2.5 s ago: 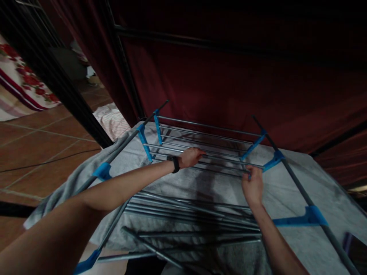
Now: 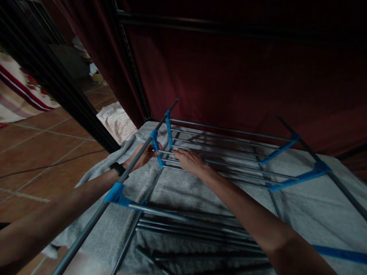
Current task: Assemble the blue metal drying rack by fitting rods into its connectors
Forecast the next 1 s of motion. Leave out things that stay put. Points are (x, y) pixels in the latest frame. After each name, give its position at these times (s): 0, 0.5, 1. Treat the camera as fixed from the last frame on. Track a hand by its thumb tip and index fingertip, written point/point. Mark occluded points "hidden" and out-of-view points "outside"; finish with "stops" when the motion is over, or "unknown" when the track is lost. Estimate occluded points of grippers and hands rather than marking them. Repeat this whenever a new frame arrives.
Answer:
left hand: (163, 153)/(160, 150) (153, 135)/(153, 128) (172, 111)/(171, 116)
right hand: (181, 158)/(171, 153) (202, 140)/(196, 132) (209, 128)/(209, 126)

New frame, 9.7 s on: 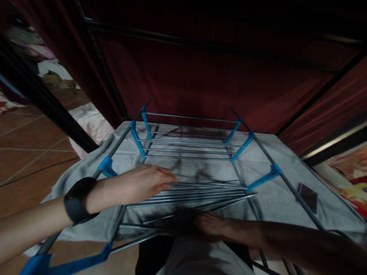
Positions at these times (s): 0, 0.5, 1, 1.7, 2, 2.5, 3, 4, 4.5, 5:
thin metal rod: (189, 218) (179, 162) (181, 150) (184, 138) (183, 137) (187, 135) (194, 135) (195, 135) stops
left hand: (170, 185)/(177, 186) (173, 168)/(190, 164) unknown
right hand: (203, 238)/(198, 231) (199, 171)/(188, 169) (256, 123)/(252, 119) (252, 134)/(249, 136) stops

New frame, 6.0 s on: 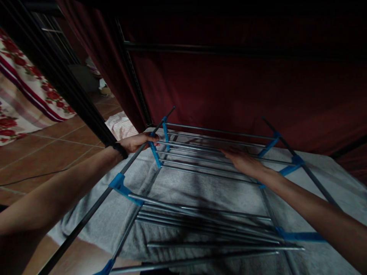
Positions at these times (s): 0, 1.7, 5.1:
thin metal rod: (195, 215) (195, 215) (189, 197)
left hand: (163, 141)/(158, 137) (155, 129)/(160, 134) (227, 215)/(234, 213)
right hand: (231, 158)/(217, 151) (274, 139)/(270, 132) (251, 216)/(240, 198)

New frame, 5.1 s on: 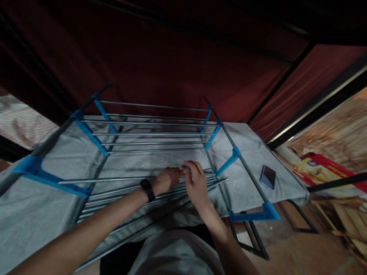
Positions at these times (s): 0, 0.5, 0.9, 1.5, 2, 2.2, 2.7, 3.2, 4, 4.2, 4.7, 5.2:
thin metal rod: (143, 179) (152, 174) (151, 171) (157, 171) (155, 168) stops
left hand: (179, 180)/(185, 177) (179, 174)/(187, 171) (178, 172)/(187, 167) (179, 174)/(188, 168) (184, 171)/(188, 166) (182, 171)/(188, 166) (182, 170)/(188, 166) (175, 201)/(179, 192) (172, 204)/(175, 191) (172, 207)/(174, 194) (156, 183)/(161, 178) (153, 185)/(162, 180)
right hand: (189, 171)/(181, 161) (220, 178)/(227, 168) (223, 169)/(224, 164) (222, 170)/(224, 167) (224, 166)/(224, 162) (224, 166)/(224, 162) (224, 167)/(224, 161) (221, 183)/(222, 174) (220, 192)/(217, 190) (216, 199)/(212, 195) (206, 189)/(202, 181) (197, 183)/(198, 180)

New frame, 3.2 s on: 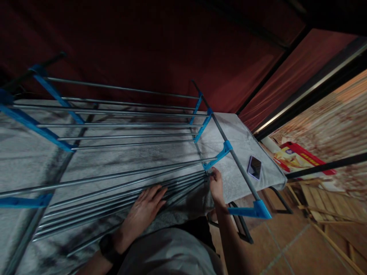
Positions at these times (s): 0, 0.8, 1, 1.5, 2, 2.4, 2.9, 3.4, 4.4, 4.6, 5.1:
left hand: (162, 201)/(167, 191) (159, 204)/(162, 189) (159, 207)/(161, 192) (140, 183)/(146, 176) (136, 185)/(147, 178) (137, 187)/(146, 182) (138, 188)/(149, 181) stops
right hand: (211, 177)/(212, 167) (210, 186)/(207, 183) (206, 193)/(202, 188) (196, 184)/(191, 176) (186, 179)/(187, 175) (200, 176)/(197, 176) (207, 175)/(207, 169) (207, 172)/(206, 169) stops

